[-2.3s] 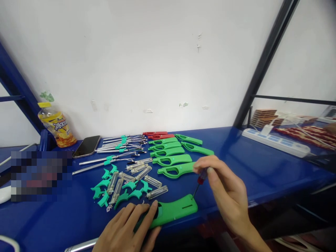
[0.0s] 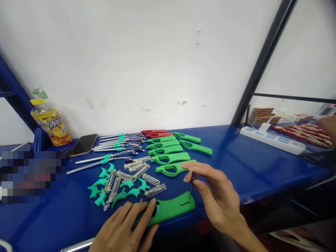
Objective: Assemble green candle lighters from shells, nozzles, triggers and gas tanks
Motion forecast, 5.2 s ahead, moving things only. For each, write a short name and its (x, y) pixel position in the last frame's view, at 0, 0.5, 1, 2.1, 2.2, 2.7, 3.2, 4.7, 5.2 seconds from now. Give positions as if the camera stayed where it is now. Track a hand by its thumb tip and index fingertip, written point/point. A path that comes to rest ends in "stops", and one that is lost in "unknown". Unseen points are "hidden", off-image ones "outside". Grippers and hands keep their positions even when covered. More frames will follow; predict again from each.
small dark-handled screwdriver: (193, 181) (205, 169) (208, 186) (201, 185) (200, 184) (206, 176) (157, 169) (209, 212) (206, 204)
green lighter shell half: (168, 209) hidden hidden (169, 207) (168, 207) (168, 206) (167, 208) (182, 225) (173, 212)
metal nozzle with teal collar: (79, 246) hidden hidden (80, 247) (79, 248) (79, 249) (79, 248) (93, 236) (84, 239)
tiny screw: hidden hidden hidden (186, 194) (186, 193) (190, 184) hidden hidden hidden
right hand: (196, 182)/(192, 171) (204, 176)/(200, 157) (193, 184)/(193, 195) (185, 190)/(188, 194) (185, 188)/(189, 193) (189, 177)/(192, 184) (146, 175)/(147, 174) (197, 240)/(189, 222) (183, 216)/(185, 214)

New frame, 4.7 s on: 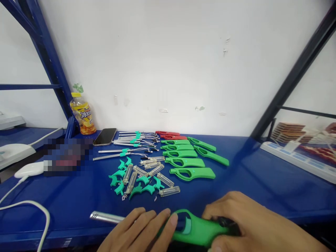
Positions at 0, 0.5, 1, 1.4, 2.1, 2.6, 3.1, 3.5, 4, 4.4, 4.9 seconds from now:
small dark-handled screwdriver: (227, 223) (223, 214) (216, 208) (220, 207) (219, 220) (216, 214) (223, 210) (229, 207) (236, 203) (241, 208) (225, 214)
green lighter shell half: (196, 230) (189, 215) (188, 213) (189, 211) (189, 219) (189, 214) (187, 214) (187, 213) (191, 210) (194, 211) (195, 211)
green lighter shell cover half: hidden (189, 208) (188, 208) (189, 206) (190, 214) (190, 209) (188, 209) (188, 208) (218, 193) (222, 189) (231, 189)
metal nozzle with teal collar: (113, 219) (108, 220) (111, 220) (109, 224) (116, 217) (114, 218) (112, 219) (111, 219) (111, 219) (117, 217) (125, 213)
teal plastic trigger: (187, 225) hidden hidden hidden (186, 220) hidden hidden hidden (183, 209) stops
right hand: (211, 249)/(204, 229) (198, 221)/(199, 220) (204, 211)/(206, 207) (206, 208)/(204, 203) (192, 217)/(192, 211) (190, 219)/(186, 203) (178, 227)/(176, 204) (179, 223)/(177, 205) (210, 200)/(203, 185) (215, 199)/(208, 194) (203, 204)/(195, 204)

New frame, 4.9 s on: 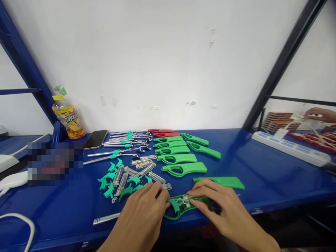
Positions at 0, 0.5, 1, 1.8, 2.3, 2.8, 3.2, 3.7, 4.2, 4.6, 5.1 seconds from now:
small dark-handled screwdriver: (215, 207) (215, 208) (215, 208) (214, 208) (214, 207) (215, 208) (214, 207) (214, 204) (212, 202) stops
metal nozzle with teal collar: (113, 217) (115, 214) (115, 214) (115, 214) (115, 214) (115, 214) (115, 214) (125, 211) stops
teal plastic trigger: (175, 206) (175, 205) (174, 204) (171, 203) (97, 166) (95, 181) (92, 181) stops
left hand: (160, 200)/(166, 206) (156, 201)/(166, 205) (154, 202)/(164, 205) (148, 207)/(162, 202) (84, 165)/(85, 173) (95, 171)/(97, 177) (167, 196)/(177, 198) (175, 195)/(181, 202) (171, 195)/(181, 199) (167, 197)/(183, 196) (162, 200)/(184, 196)
right hand: (194, 200)/(187, 200) (194, 199)/(188, 200) (195, 200)/(188, 200) (195, 201)/(188, 200) (195, 200)/(188, 200) (194, 200)/(187, 199) (193, 199)/(186, 197) (192, 198)/(188, 199) (191, 195)/(188, 196) (194, 193)/(190, 194) (195, 192)/(191, 193)

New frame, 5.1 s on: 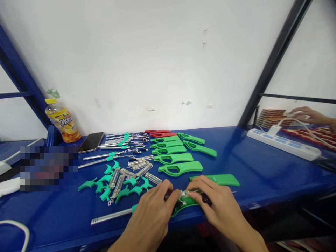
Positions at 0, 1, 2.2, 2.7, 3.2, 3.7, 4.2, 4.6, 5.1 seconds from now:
metal nozzle with teal collar: (123, 213) (122, 215) (94, 224) (94, 224) (151, 206) (152, 204) (131, 195) (126, 171) (108, 157)
left hand: (158, 201)/(180, 196) (169, 197)/(178, 195) (153, 182)/(158, 187) (149, 185)/(155, 193) (142, 206)/(153, 206) (133, 202)/(151, 205) (133, 198)/(157, 191) (120, 168)/(126, 166) (104, 154)/(106, 155)

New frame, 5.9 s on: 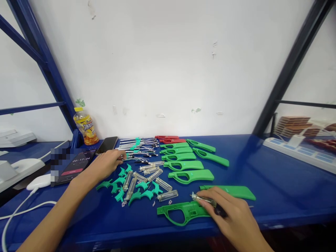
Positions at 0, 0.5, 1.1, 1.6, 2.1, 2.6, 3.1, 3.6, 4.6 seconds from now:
small dark-handled screwdriver: (220, 210) (220, 210) (221, 211) (232, 233) (242, 221) (250, 212) (266, 187) (265, 202) (271, 190)
green lighter shell half: (187, 211) (187, 211) (187, 211) (187, 211) (189, 213) (211, 201) (234, 177) stops
green lighter shell cover half: (229, 191) (229, 191) (229, 191) (229, 191) (229, 191) (229, 191) (229, 191) (227, 192) (235, 179)
metal nozzle with teal collar: (128, 159) (129, 159) (115, 163) stops
clear gas tank: (204, 200) (204, 200) (204, 199) (204, 212) (156, 207) (154, 211) (154, 210) (155, 211) (154, 208)
left hand: (127, 164)/(125, 159) (128, 160)/(130, 159) (172, 193)/(182, 189) (191, 211)/(196, 207) (146, 201)/(148, 211) (142, 210)/(142, 221) (142, 208)/(145, 216) (144, 209)/(148, 214) (134, 213)/(146, 200)
right hand: (201, 201)/(197, 198) (201, 200)/(196, 197) (202, 200)/(195, 195) (205, 214)/(200, 212) (200, 220)/(192, 200) (222, 207)/(218, 199) (243, 182)/(242, 176) (240, 201)/(233, 188) (247, 183)/(244, 178)

